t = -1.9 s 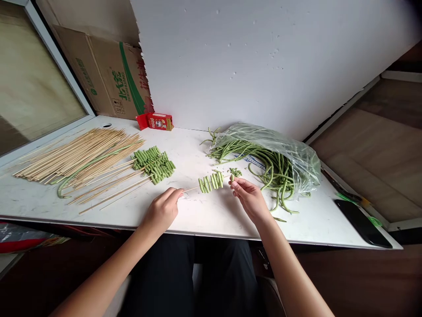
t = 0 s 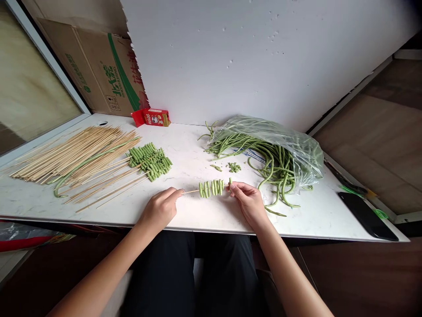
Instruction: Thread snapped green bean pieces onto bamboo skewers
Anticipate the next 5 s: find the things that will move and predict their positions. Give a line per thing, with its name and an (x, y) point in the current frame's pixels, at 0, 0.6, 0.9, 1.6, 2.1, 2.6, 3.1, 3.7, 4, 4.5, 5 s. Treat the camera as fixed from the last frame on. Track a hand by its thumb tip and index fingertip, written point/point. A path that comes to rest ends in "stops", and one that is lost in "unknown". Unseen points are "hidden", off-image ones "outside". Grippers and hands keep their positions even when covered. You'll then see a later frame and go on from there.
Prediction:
bamboo skewer loaded with green bean pieces: (209, 188) (209, 190) (209, 190) (210, 192) (210, 186) (211, 188) (203, 177) (201, 174) (203, 177) (209, 185) (210, 186)
snapped green bean piece: (230, 183) (230, 185) (230, 186) (228, 188) (224, 182) (225, 184) (215, 172) (214, 168) (216, 172) (223, 182) (223, 183)
snapped green bean piece: (218, 168) (218, 168) (218, 168) (218, 168) (218, 168) (218, 168) (220, 167) (224, 166) (230, 177) (232, 180) (230, 181)
right hand: (231, 185)/(228, 188) (229, 188)/(228, 188) (228, 189)/(228, 188) (227, 190)/(227, 190) (225, 192)/(225, 185) (226, 189)/(224, 189) (226, 180)/(223, 176) (226, 171)/(220, 167) (230, 179)/(228, 177) (234, 181)/(230, 179) (231, 182)/(229, 180)

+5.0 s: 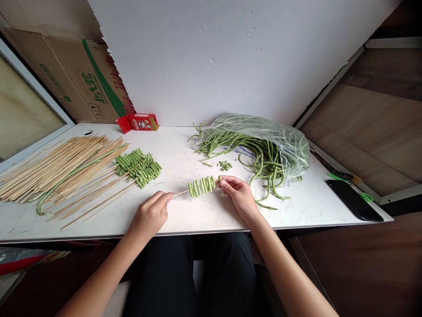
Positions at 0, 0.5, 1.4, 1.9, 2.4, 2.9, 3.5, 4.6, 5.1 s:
snapped green bean piece: (220, 180) (219, 180) (219, 179) (218, 180) (217, 182) (216, 183) (215, 183) (213, 187) (213, 188)
right hand: (220, 181)/(219, 179) (220, 181)/(219, 179) (220, 182)/(219, 179) (218, 183)/(218, 180) (218, 184)/(217, 182) (217, 185)/(217, 184) (217, 186)/(217, 184) (217, 189)/(218, 187) (217, 190)/(217, 188)

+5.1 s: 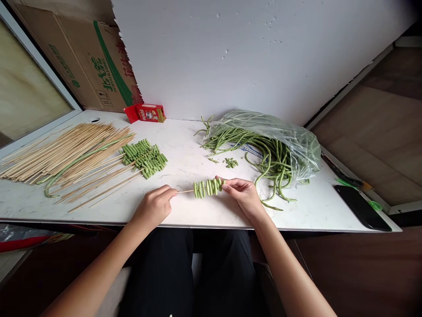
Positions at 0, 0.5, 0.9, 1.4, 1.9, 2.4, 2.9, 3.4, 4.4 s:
bamboo skewer loaded with green bean pieces: (205, 188) (206, 189) (205, 182) (137, 148) (133, 151) (134, 152) (135, 152) stops
left hand: (163, 196)/(177, 196) (164, 196)/(177, 197) (164, 194)/(177, 192) (113, 166)/(118, 163) (113, 167)/(120, 167) (112, 167)/(119, 165) (117, 168)/(120, 170) (118, 172)/(119, 167) (113, 174)/(117, 167)
right hand: (224, 186)/(224, 185) (224, 187)/(223, 186) (226, 180)/(223, 180) (225, 177)/(220, 180) (223, 178)/(220, 181) (220, 180)/(218, 183) stops

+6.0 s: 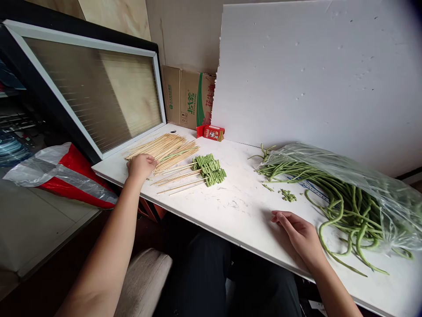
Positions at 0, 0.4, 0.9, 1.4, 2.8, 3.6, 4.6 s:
snapped green bean piece: (268, 187) (268, 187) (268, 187) (268, 187) (313, 215) (303, 214) (302, 215)
right hand: (278, 214)/(274, 221) (278, 214)/(274, 221) (280, 213)/(275, 220) (281, 204)/(278, 197) (314, 216)/(308, 213) (308, 217)/(301, 216) (306, 216)/(300, 216)

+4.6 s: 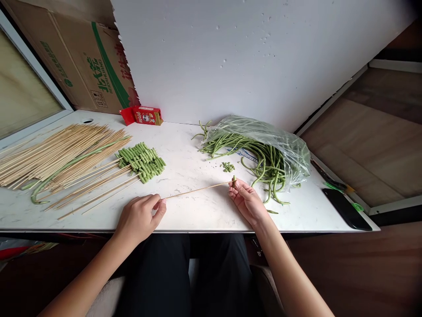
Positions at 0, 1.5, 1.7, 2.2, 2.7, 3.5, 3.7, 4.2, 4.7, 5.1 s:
snapped green bean piece: (233, 181) (233, 181) (234, 181) (233, 182) (235, 182) (233, 183) (234, 183) (234, 184) (231, 186) (220, 190)
right hand: (236, 182)/(233, 183) (236, 182)/(232, 182) (236, 182)/(232, 181) (236, 181)/(232, 181) (237, 181)/(234, 182) (235, 182)/(234, 183) (235, 183)/(234, 184) (236, 184)/(234, 184) (232, 186)/(231, 187) (220, 191)/(219, 194)

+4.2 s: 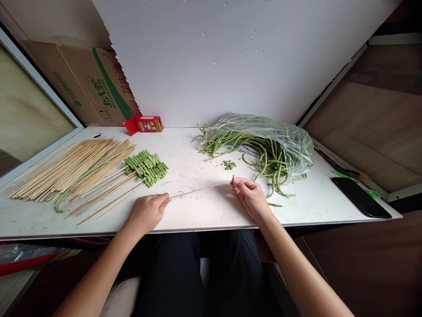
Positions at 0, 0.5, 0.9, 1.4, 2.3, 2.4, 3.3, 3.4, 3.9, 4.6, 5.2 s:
snapped green bean piece: (233, 180) (230, 183) (219, 187) (212, 192) (208, 181) (207, 181) (201, 177) stops
thin bamboo skewer: (200, 189) (200, 190) (200, 192) (205, 195) (201, 183) (201, 183) (194, 180) stops
clear plastic bag of long green beans: (262, 145) (262, 145) (262, 145) (262, 145) (262, 145) (262, 145) (262, 145) (262, 145) (259, 141) (254, 137) (257, 139)
left hand: (167, 199)/(164, 207) (168, 199)/(164, 208) (169, 200)/(166, 209) (175, 204)/(171, 212) (173, 200)/(174, 201) (173, 200)/(174, 201) (168, 196)/(171, 196) stops
right hand: (235, 180)/(234, 181) (231, 183)/(231, 184) (219, 189)/(219, 191) (210, 194)/(212, 195) (250, 177)/(248, 178) (257, 179)/(256, 180) (259, 187)/(261, 191) (265, 185)/(267, 188) (283, 173)/(289, 177) (263, 139)/(265, 132) (271, 142)/(270, 142)

